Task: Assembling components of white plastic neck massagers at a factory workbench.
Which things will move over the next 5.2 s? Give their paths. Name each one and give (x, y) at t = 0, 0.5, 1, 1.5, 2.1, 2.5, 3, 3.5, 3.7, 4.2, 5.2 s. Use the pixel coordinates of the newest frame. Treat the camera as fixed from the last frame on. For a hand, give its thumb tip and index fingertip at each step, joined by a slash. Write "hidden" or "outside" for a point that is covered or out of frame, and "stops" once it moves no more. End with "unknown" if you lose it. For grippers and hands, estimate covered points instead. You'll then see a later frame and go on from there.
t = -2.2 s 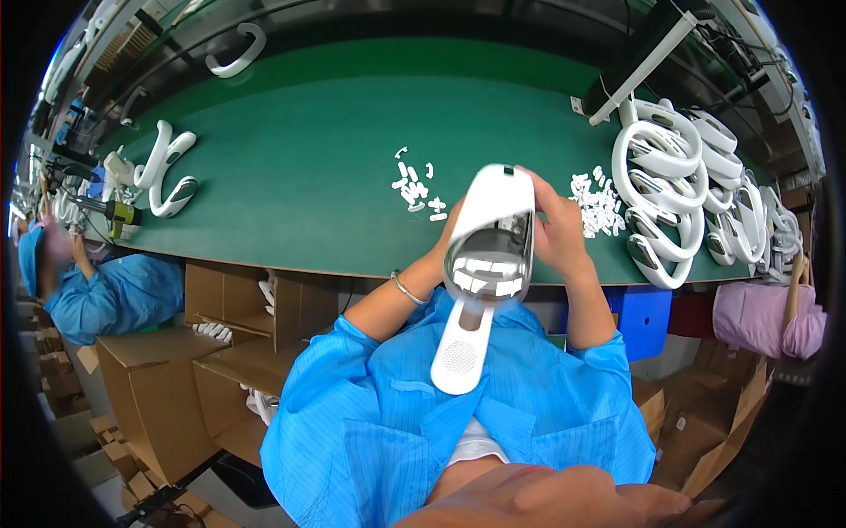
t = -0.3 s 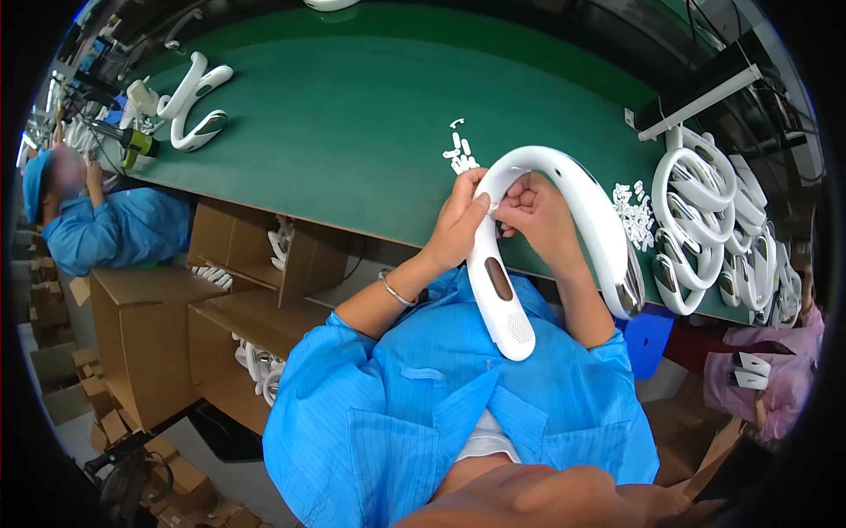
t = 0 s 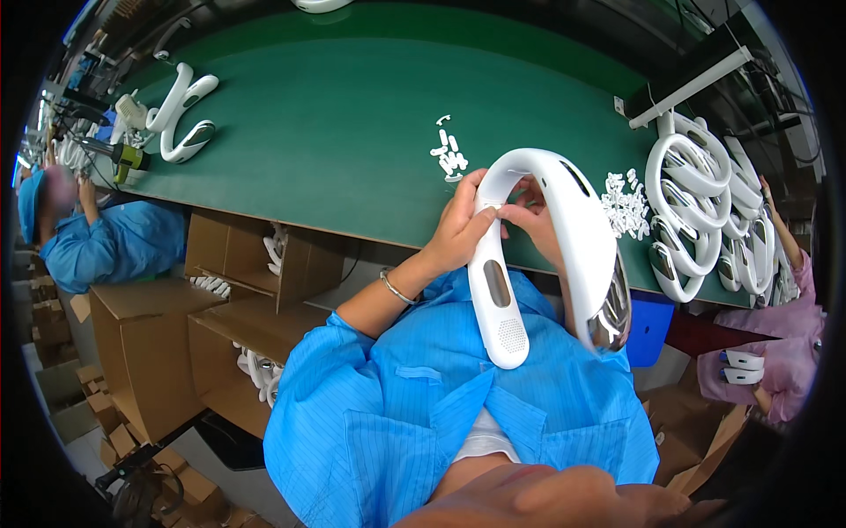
white U-shaped neck massager: (531, 165) (548, 171) (590, 196) (730, 254) (724, 254) (753, 288) (755, 236) (763, 221) stops
white U-shaped neck massager: (321, 5) (321, 5) (321, 5) (321, 5) (321, 5) (321, 5) (321, 5) outside outside (425, 14) (549, 68)
left hand: (494, 208)/(495, 174) (508, 204)/(509, 169) (635, 187)/(636, 149) (519, 77)/(515, 64) (417, 53)/(414, 47) (391, 58)/(388, 55) (401, 51)/(395, 47) (440, 16)/outside (449, 19)/(448, 7) (373, 86)/(369, 64) (425, 116)/(426, 90)
right hand: (504, 211)/(511, 183) (532, 195)/(519, 190) (613, 246)/(610, 205) (717, 287)/(704, 283) (718, 292)/(705, 284) (735, 303)/(738, 307) (729, 257)/(745, 264) (731, 276)/(742, 271) (662, 192)/(666, 176) (628, 184)/(626, 184) (539, 117)/(535, 110)

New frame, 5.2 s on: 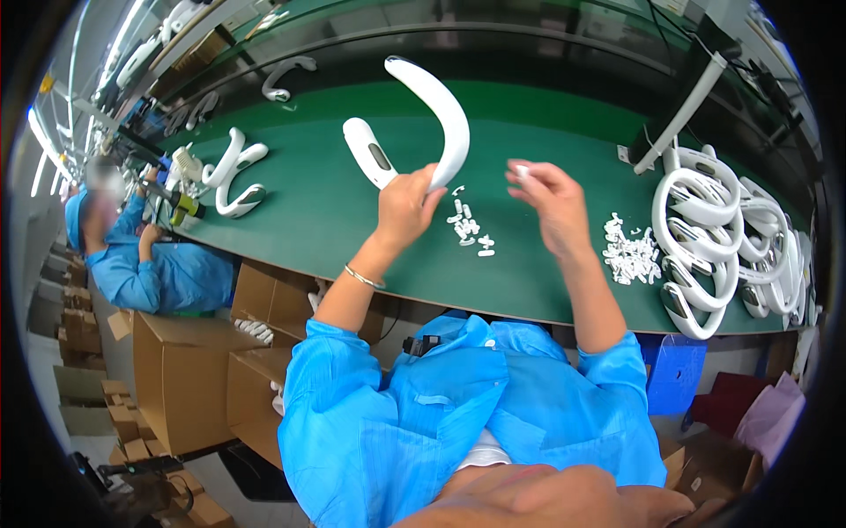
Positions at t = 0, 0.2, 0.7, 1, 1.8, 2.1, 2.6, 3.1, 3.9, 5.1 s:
white U-shaped neck massager: (447, 161) (494, 174) (537, 188) (523, 198) (501, 208) (508, 212) (510, 210) (506, 247) (422, 205) (434, 196)
small white plastic cap: (521, 170) (500, 152) (526, 158) (556, 172) (512, 212) (516, 218) hidden hidden hidden hidden
left hand: (437, 188)/(435, 165) (467, 188)/(474, 169) (458, 175)/(433, 143) (452, 165)/(463, 148) (506, 189)/(516, 184) (506, 196)/(525, 191) (513, 217)/(525, 206) (517, 255)/(522, 223) (451, 233)/(463, 235) (470, 232)/(468, 212)
right hand: (529, 180)/(526, 174) (501, 163)/(498, 153) (520, 167)/(526, 159) (545, 179)/(552, 175) (522, 215)/(518, 209) (526, 218)/(527, 212) (522, 222)/(528, 218) (528, 245)/(529, 210) (455, 199)/(450, 176) (473, 225)/(473, 218)

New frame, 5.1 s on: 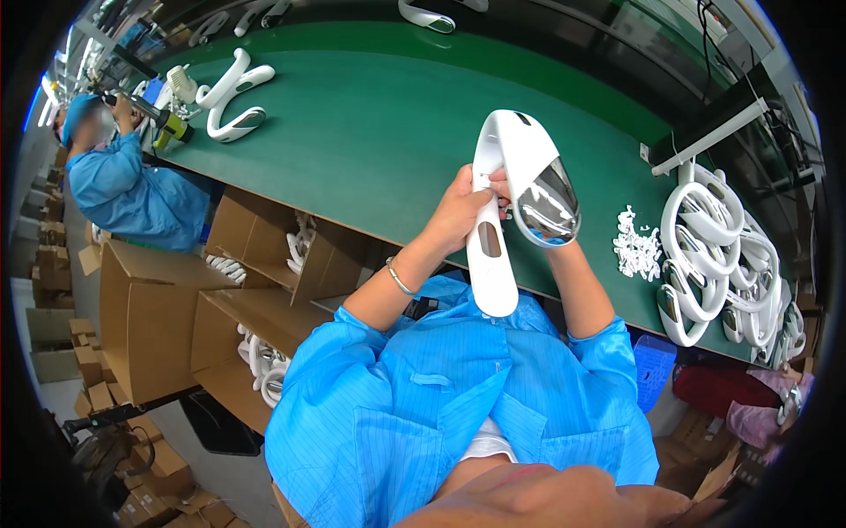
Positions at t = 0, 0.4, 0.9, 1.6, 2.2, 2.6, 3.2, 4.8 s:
white U-shaped neck massager: (492, 143) (496, 137) (490, 140) (507, 145) (492, 143) (495, 137) (597, 186) (769, 278)
white U-shaped neck massager: (415, 12) (415, 12) (415, 12) (415, 12) (415, 12) (415, 12) (415, 12) (551, 28)
left hand: (493, 191)/(494, 170) (492, 193)/(498, 170) (496, 197)/(500, 178) (499, 180)/(506, 179) (500, 172)/(507, 181) (510, 176)/(519, 181) (538, 201)/(540, 193) (550, 42)/(539, 37)
right hand: (498, 184)/(497, 177) (500, 184)/(492, 169) (504, 191)/(504, 174) (513, 186)/(514, 173) (512, 176)/(512, 184) (499, 148)/(507, 121) (550, 162)/(550, 145) (770, 303)/(772, 308)

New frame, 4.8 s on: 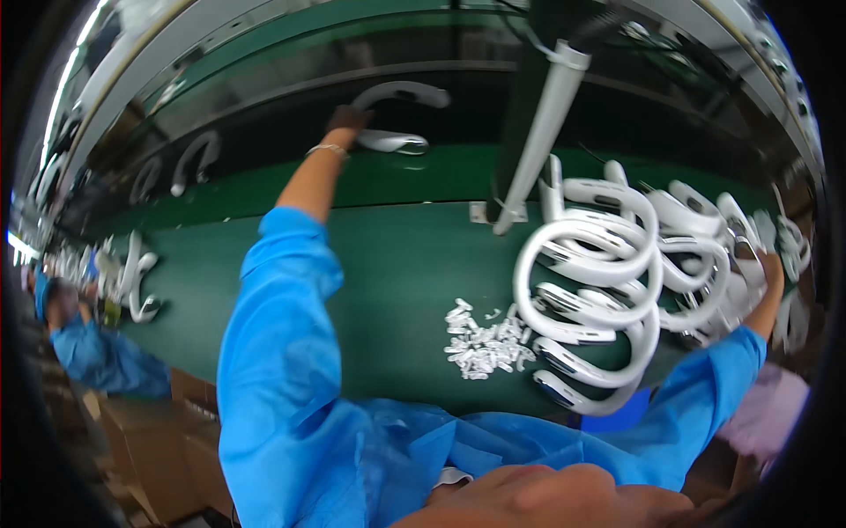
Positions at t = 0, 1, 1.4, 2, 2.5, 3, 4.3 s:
white U-shaped neck massager: (743, 235) (737, 308) stops
white U-shaped neck massager: (362, 108) (299, 268) (253, 356) (249, 411) (228, 425) (217, 413) (220, 415)
small white plastic cap: hidden hidden (457, 286) (360, 320) (361, 332) (368, 334) hidden
left hand: (374, 120)/(365, 118) (342, 260)/(351, 239) (339, 292)/(362, 290) (365, 318)/(372, 292) (366, 347)/(371, 306) (354, 341)/(357, 299) (353, 337)/(365, 315)
right hand: (753, 262)/(758, 264) (483, 305)/(472, 296) (455, 293)/(453, 284) (372, 324)/(370, 317) (371, 336)/(369, 330) (375, 343)/(371, 336) (363, 339)/(362, 320)

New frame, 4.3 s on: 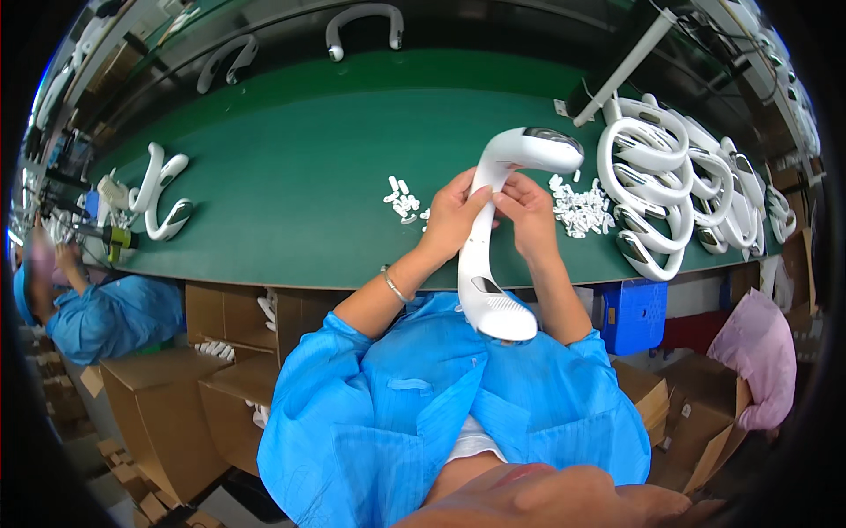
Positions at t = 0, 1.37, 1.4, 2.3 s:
white U-shaped neck massager: (480, 218) (368, 165) (368, 162) (403, 141)
small white plastic cap: hidden (412, 187) (413, 186) (436, 151)
left hand: (489, 191)/(492, 174) (367, 178)/(374, 167) (369, 177)/(376, 167) (411, 169)/(415, 155)
right hand: (496, 195)/(492, 177) (418, 183)/(413, 181) (418, 182)/(413, 181) (435, 156)/(428, 150)

